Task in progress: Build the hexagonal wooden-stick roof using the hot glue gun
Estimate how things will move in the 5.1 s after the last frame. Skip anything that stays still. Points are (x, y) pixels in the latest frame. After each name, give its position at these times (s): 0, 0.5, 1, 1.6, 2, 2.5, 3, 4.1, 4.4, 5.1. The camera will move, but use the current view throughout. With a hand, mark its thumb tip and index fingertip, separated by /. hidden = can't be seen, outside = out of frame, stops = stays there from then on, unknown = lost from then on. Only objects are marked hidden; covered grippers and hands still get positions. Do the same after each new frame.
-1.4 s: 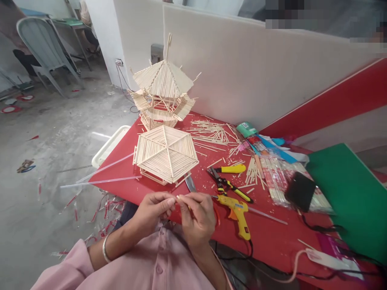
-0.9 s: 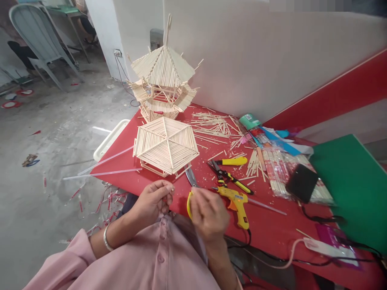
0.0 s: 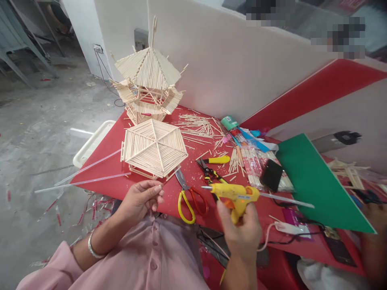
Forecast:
yellow hot glue gun: (237, 194) (199, 179) (199, 178) (199, 180) (199, 178) (199, 181) (232, 197) (218, 189) stops
short wooden stick piece: (162, 188) (158, 186) (159, 185) (159, 185) (159, 185) (158, 185) (161, 187) (161, 186) (165, 179) (166, 176)
left hand: (162, 187)/(160, 187) (157, 186)/(157, 187) (158, 185)/(157, 187) (159, 184)/(157, 187) (159, 184)/(157, 187) (159, 186)/(158, 187) (161, 186)/(158, 189) (164, 182)/(152, 195) (157, 179)/(159, 186) (155, 180)/(154, 186)
right hand: (220, 202)/(229, 204) (197, 182)/(204, 184) (198, 183)/(205, 179) (198, 184)/(204, 181) (198, 184)/(204, 180) (196, 184)/(205, 183) (212, 199)/(229, 208) (166, 189)/(165, 187) (168, 183)/(167, 180) (169, 180)/(167, 179)

